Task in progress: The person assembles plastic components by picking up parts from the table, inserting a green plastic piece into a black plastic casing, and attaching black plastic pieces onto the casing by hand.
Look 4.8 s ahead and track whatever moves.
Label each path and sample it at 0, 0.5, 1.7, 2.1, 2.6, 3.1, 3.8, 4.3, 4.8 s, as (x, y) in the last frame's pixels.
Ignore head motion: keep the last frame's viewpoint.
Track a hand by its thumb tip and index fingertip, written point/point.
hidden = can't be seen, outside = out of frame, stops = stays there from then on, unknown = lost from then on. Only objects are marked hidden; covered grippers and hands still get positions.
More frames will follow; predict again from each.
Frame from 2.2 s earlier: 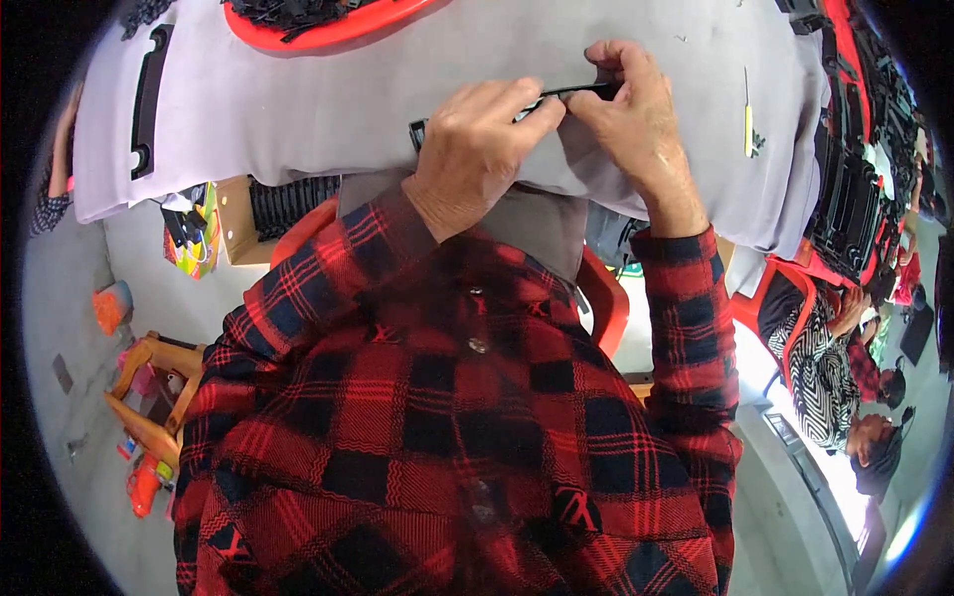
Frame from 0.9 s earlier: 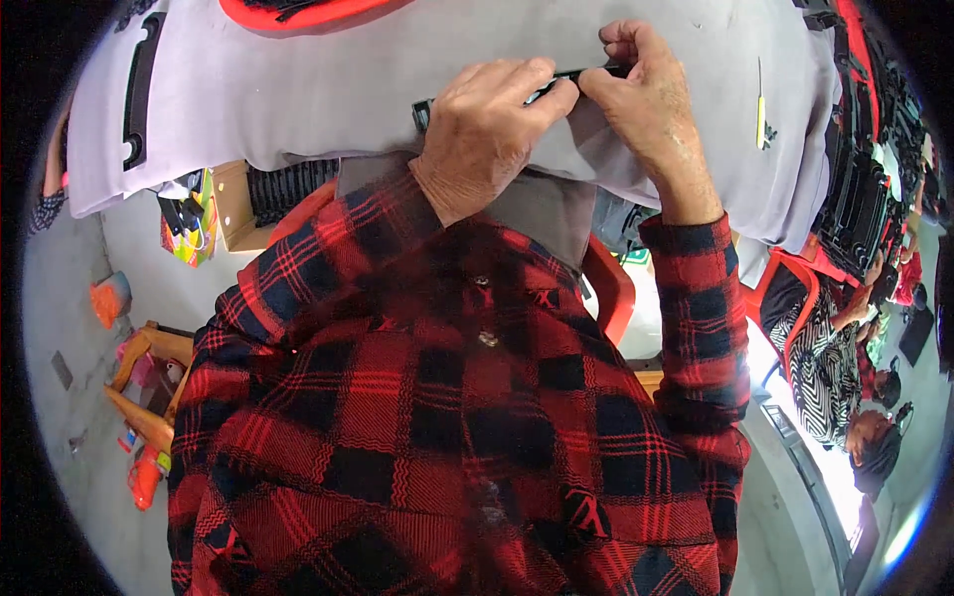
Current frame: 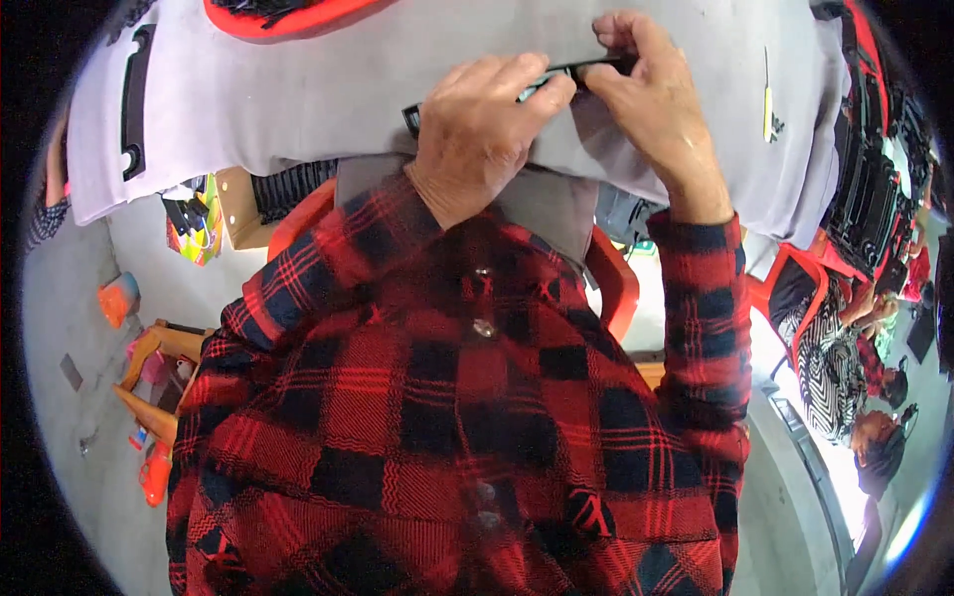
long black plastic casing: (528, 89) (527, 86) (525, 88) (528, 79) (541, 71) (517, 82) stops
left hand: (533, 106)/(566, 82) (528, 106)/(567, 79) (527, 109)/(569, 80) (535, 100)/(566, 82) (536, 96)/(567, 46) (462, 118)/(458, 67) (471, 117)/(464, 76) (473, 116)/(466, 74) (471, 110)/(469, 60)
right hand: (599, 64)/(612, 25) (590, 65)/(600, 23) (595, 61)/(611, 30) (584, 57)/(600, 23) (599, 50)/(609, 25) (600, 98)/(609, 63) (562, 109)/(577, 67) (558, 115)/(578, 68) (562, 117)/(579, 72)

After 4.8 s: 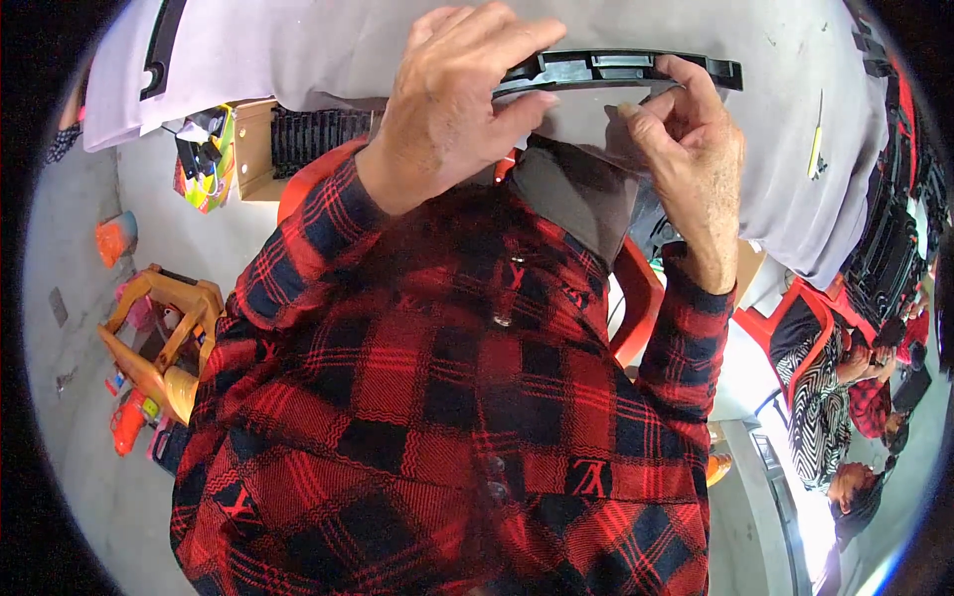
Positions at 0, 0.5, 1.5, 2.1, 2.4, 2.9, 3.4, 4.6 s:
long black plastic casing: (592, 67) (614, 64) (589, 64) (594, 67) (588, 66) (594, 68) (591, 68) (605, 76)
left hand: (543, 79)/(553, 28) (606, 55)/(625, 29) (581, 48)/(615, 22) (587, 42)/(608, 30) (590, 52)/(602, 41) (584, 57)/(586, 53) (593, 51)/(598, 44) (589, 69)/(578, 62)
right hand: (628, 109)/(649, 69) (703, 82)/(708, 64) (703, 62)/(707, 45) (679, 60)/(678, 44) (679, 58)/(679, 45) (682, 61)/(678, 45) (666, 55)/(681, 53) (673, 62)/(672, 58)

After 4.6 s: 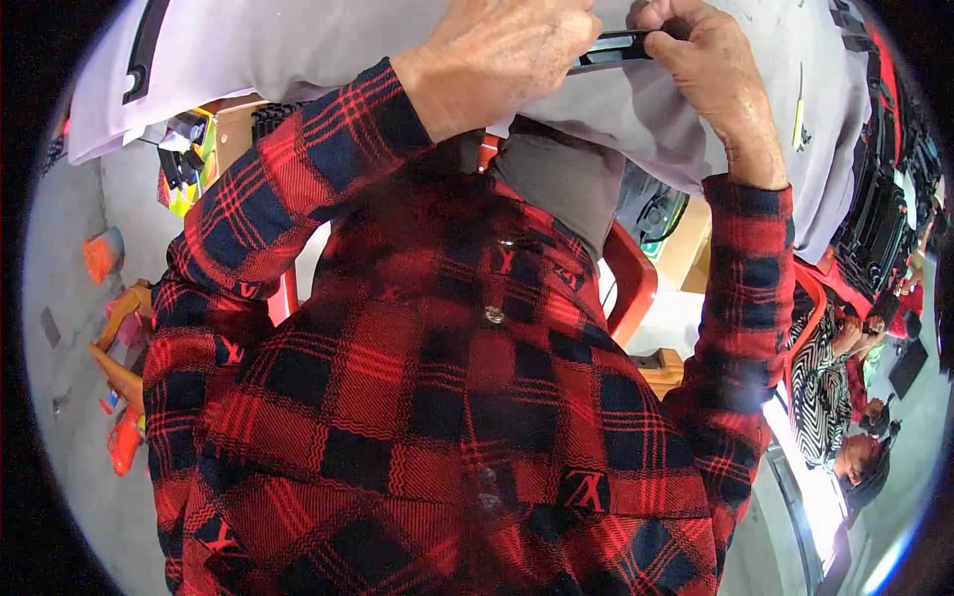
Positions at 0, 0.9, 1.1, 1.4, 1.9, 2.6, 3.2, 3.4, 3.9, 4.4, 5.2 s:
long black plastic casing: (586, 55) (587, 53) (586, 54) (587, 54) (587, 55) (588, 54) (622, 48) (627, 46) stops
left hand: (569, 48)/(558, 41) (575, 45)/(567, 41) (576, 46)/(562, 43) (579, 47)/(562, 45) (582, 51)/(566, 45) (582, 50)/(564, 44) (610, 41)/(615, 35) (631, 34)/(632, 31) (625, 38)/(646, 22) stops
right hand: (653, 40)/(652, 36) (658, 42)/(654, 33) (655, 42)/(651, 34) (654, 38)/(655, 35) (652, 41)/(650, 36) (648, 38)/(653, 40) (638, 33)/(657, 41) (635, 28)/(658, 40) (633, 28)/(657, 38) (644, 34)/(656, 40) (647, 38)/(646, 34)

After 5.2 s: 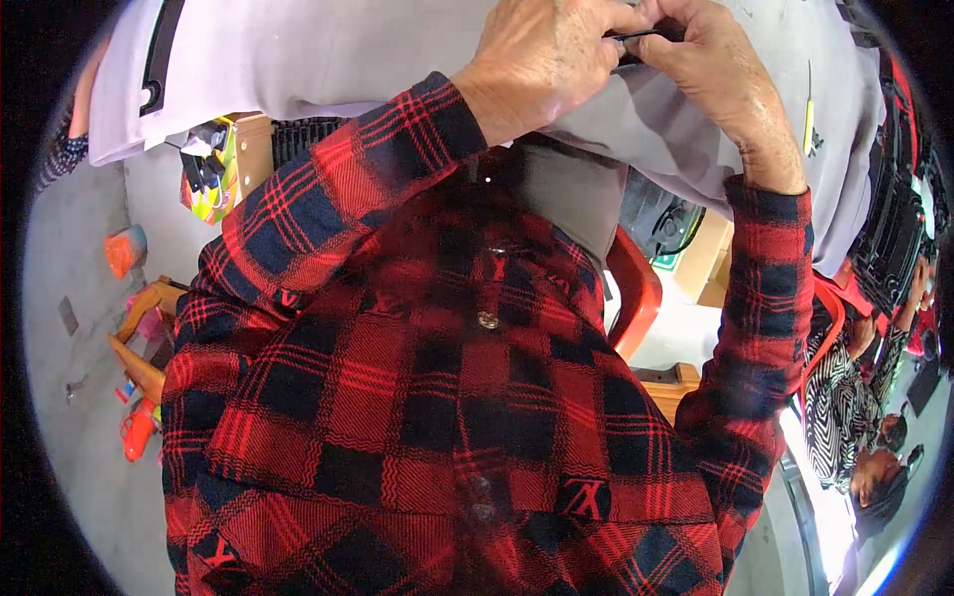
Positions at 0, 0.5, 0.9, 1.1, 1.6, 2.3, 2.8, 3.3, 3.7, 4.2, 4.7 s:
right hand: (640, 41)/(638, 37) (631, 39)/(634, 39) (641, 38)/(640, 37) (639, 38)/(638, 37) (634, 39)/(640, 40) (618, 39)/(632, 38) (622, 37)/(631, 36) (632, 39)/(638, 42) (636, 40)/(640, 41) (641, 43)/(640, 43) (633, 42)/(641, 42)

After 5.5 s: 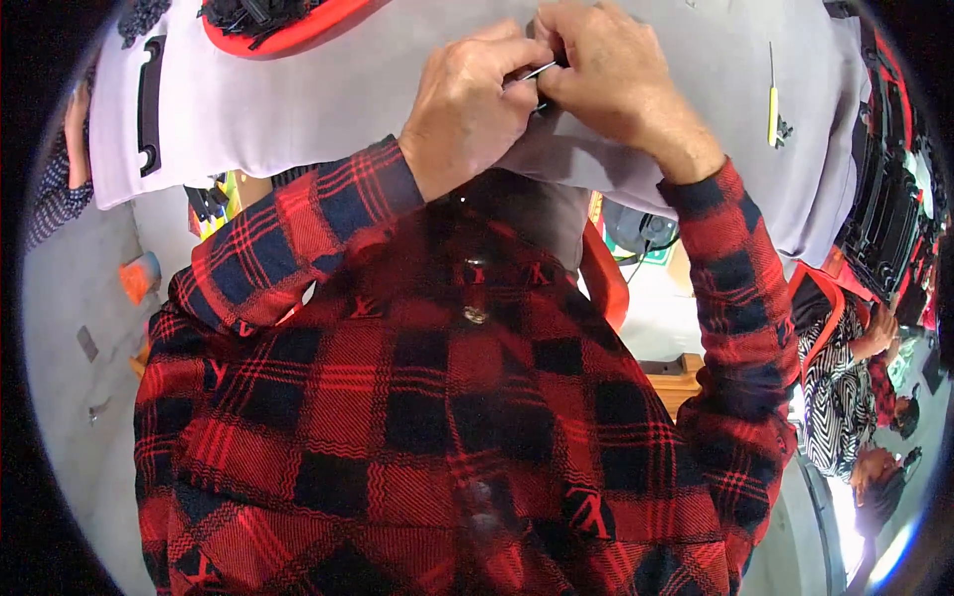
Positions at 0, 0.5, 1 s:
left hand: (525, 77)/(552, 56) (544, 71)/(559, 51) (521, 80)/(551, 50)
right hand: (547, 57)/(557, 54) (564, 55)/(571, 51) (585, 54)/(580, 42)

